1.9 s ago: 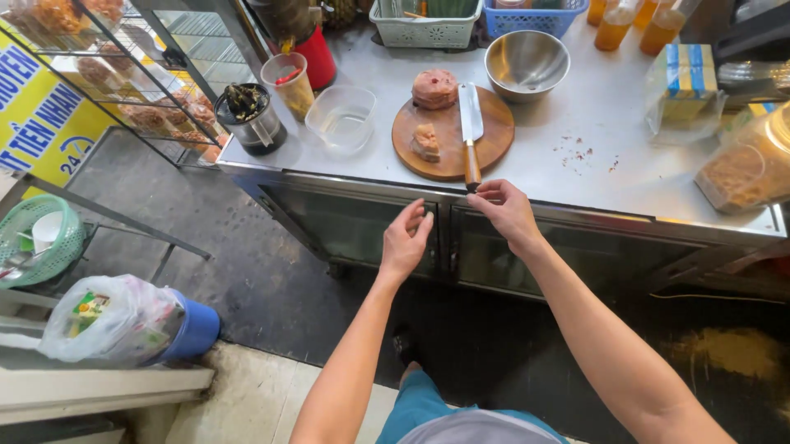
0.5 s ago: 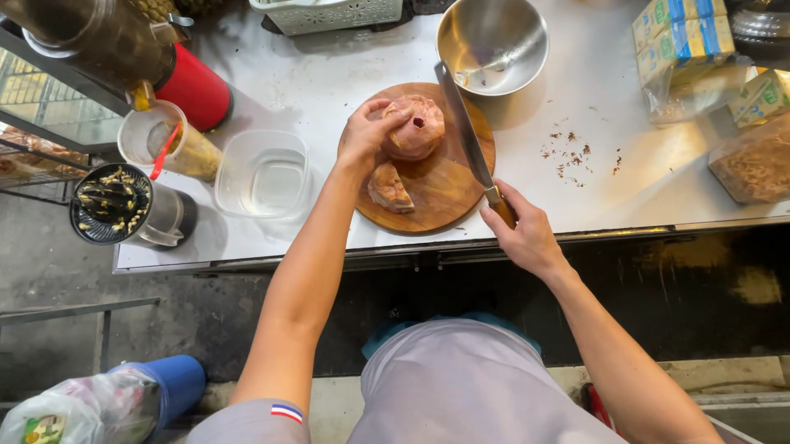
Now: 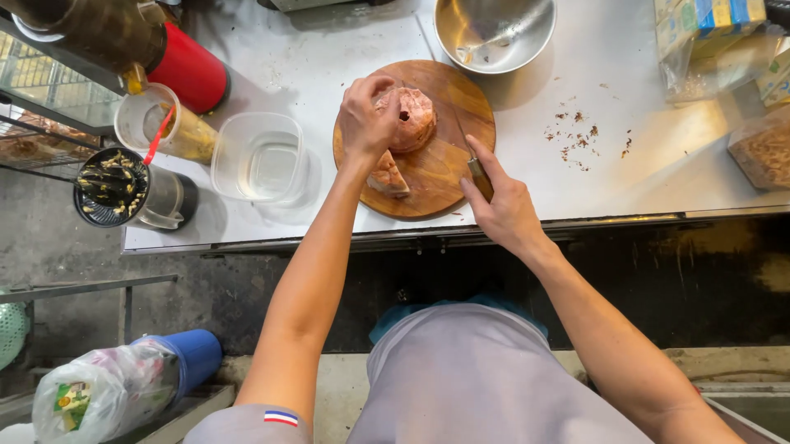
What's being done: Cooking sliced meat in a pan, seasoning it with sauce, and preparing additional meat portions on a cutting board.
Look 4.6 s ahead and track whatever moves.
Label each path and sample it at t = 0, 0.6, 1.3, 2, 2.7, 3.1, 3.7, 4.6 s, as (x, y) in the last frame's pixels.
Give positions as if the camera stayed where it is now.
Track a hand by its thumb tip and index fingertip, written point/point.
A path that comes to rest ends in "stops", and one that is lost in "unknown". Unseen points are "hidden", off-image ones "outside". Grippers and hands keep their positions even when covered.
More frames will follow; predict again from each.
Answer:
wooden-handled kitchen knife: (467, 144) (469, 127) (452, 141) (445, 126) (425, 133) (434, 115) (248, 190) outside
large round piece of meat with a hole: (406, 120) (387, 88) (361, 96) (361, 96) (361, 96) (361, 96) (361, 96) hidden
small wedge of meat: (388, 175) (388, 175) (388, 169) (424, 135) (420, 130) (415, 132) (391, 158) hidden
left hand: (396, 96)/(387, 85) (377, 79)/(358, 70) (397, 164)/(372, 156) (424, 110)/(417, 114) (424, 118)/(414, 120) (395, 112)/(401, 107) (181, 193)/(224, 168) outside
right hand: (463, 184)/(475, 135) (476, 190)/(487, 153) (466, 201)/(472, 165) (450, 182)/(460, 147) (439, 194)/(449, 172) (452, 180)/(471, 137) (305, 188)/(324, 222) outside

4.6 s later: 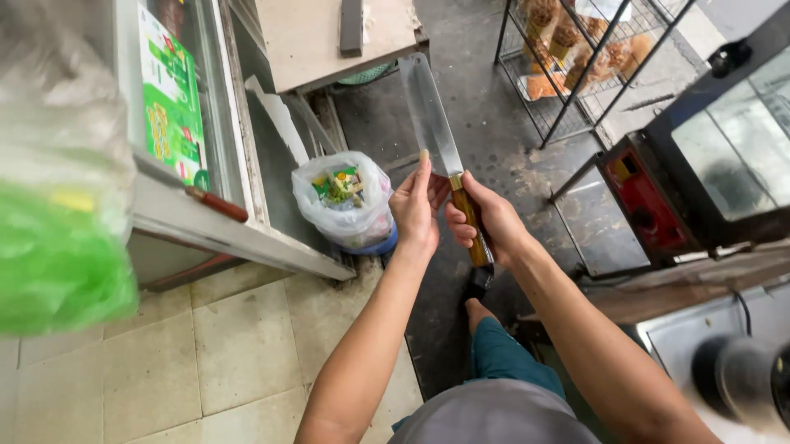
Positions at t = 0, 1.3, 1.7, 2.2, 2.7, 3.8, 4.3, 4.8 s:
wooden-handled kitchen knife: (446, 154) outside outside outside outside outside outside outside
left hand: (422, 162)/(431, 171) outside outside outside outside outside outside outside
right hand: (468, 171)/(462, 214) outside outside outside outside outside outside outside

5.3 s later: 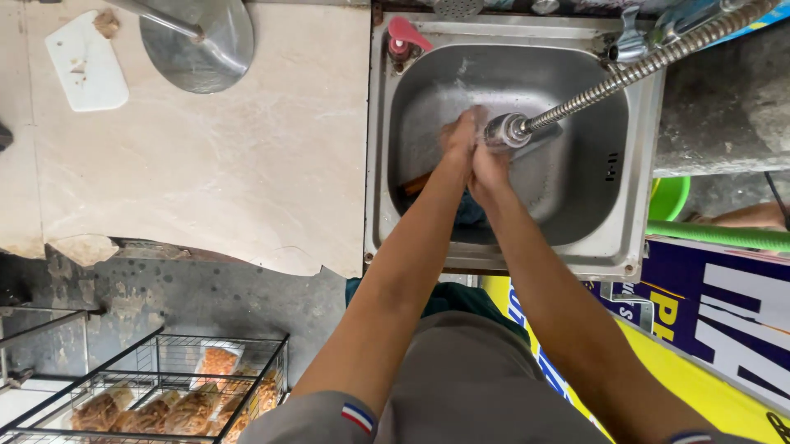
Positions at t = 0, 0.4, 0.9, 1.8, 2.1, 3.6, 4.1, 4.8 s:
wooden-handled kitchen knife: (512, 148) (512, 148) (466, 152) (444, 177) (434, 193) outside outside outside
flexible metal faucet with spray head: (509, 131) (509, 131) (512, 122) (487, 139) (497, 136) hidden hidden hidden
metal tap handle: (631, 37) (631, 37) (631, 37) (631, 37) (610, 37) hidden hidden hidden
left hand: (488, 107)/(482, 111) (471, 172)/(473, 166) (437, 176)/(433, 168) (432, 169)/(432, 191) (427, 175)/(414, 207) outside outside outside
right hand: (474, 125)/(466, 119) (475, 131)/(479, 123) (510, 132)/(509, 112) (493, 149)/(485, 128) (575, 89)/(567, 56) (19, 182)/(43, 174) outside outside

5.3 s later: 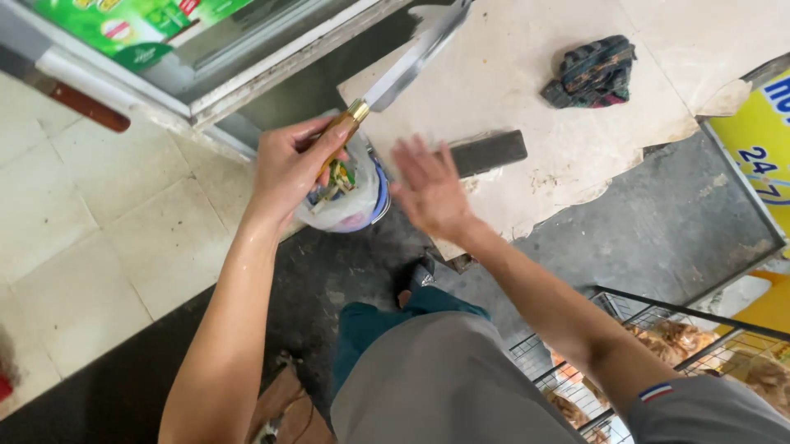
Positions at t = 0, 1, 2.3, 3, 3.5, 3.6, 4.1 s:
wooden-handled kitchen knife: (380, 91) (533, 127) (595, 179) (496, 237) (460, 256) (399, 284) (581, 186)
left hand: (344, 127)/(351, 117) (445, 158)/(468, 127) (584, 180)/(617, 175) (495, 237)/(537, 232) (410, 247)/(464, 234) (355, 274)/(416, 263) (579, 189)/(596, 167)
right hand: (404, 178)/(408, 141) (502, 141)/(531, 133) (573, 199)/(591, 193) (486, 243)/(482, 260) (437, 291)/(460, 264) (387, 324)/(410, 295) (560, 192)/(562, 204)

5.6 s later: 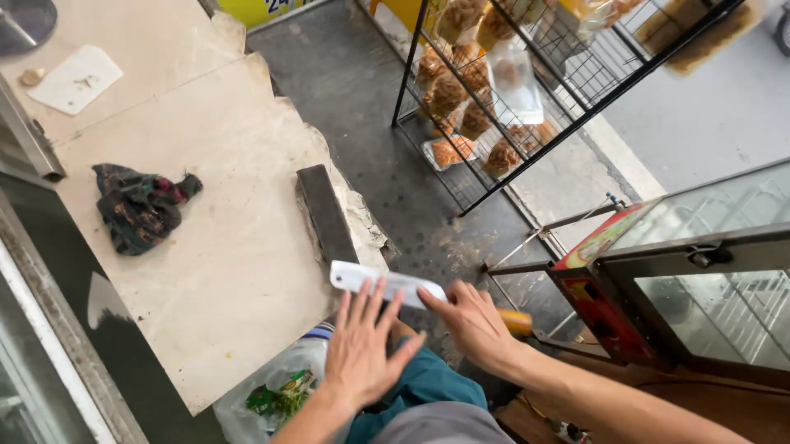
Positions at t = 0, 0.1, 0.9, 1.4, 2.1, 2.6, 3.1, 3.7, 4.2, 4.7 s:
wooden-handled kitchen knife: (417, 292) (428, 316) (326, 156) (441, 315) (400, 144) (697, 286) outside outside outside outside
left hand: (417, 333)/(394, 279) (429, 351)/(408, 295) (324, 181)/(306, 143) (439, 338)/(423, 283) (344, 133)/(334, 100) (627, 222)/(621, 221) outside outside outside outside
right hand: (446, 312)/(417, 286) (456, 330)/(432, 306) (353, 178)/(336, 158) (457, 331)/(455, 322) (401, 156)/(410, 168) (668, 313)/(689, 291) outside outside outside outside

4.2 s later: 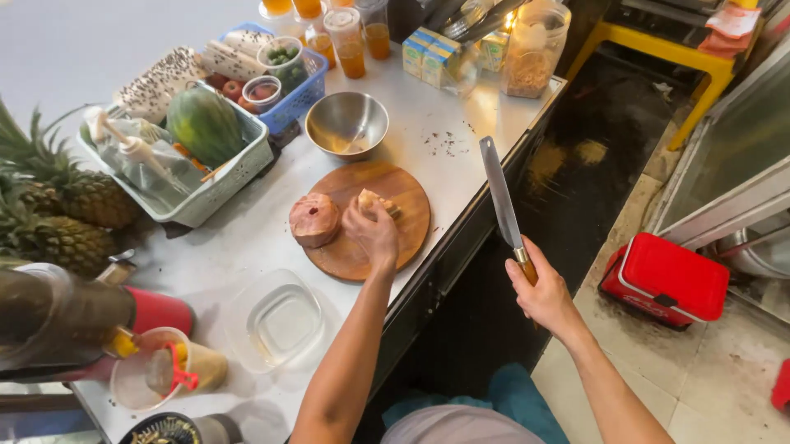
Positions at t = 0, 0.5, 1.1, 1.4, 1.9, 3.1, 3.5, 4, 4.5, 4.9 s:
wooden-handled kitchen knife: (509, 222) (421, 165) (395, 191) (395, 199) (400, 205) (408, 208) (409, 209) (410, 196) (397, 202) (391, 199)
right hand: (507, 266)/(515, 237) (454, 195)/(440, 173) (436, 211)/(423, 200) (433, 222)/(424, 210) (440, 228)/(432, 218) (440, 225)/(430, 218) (442, 225)/(432, 219) (448, 217)/(439, 212) (442, 226)/(433, 215) (434, 223)/(425, 213)

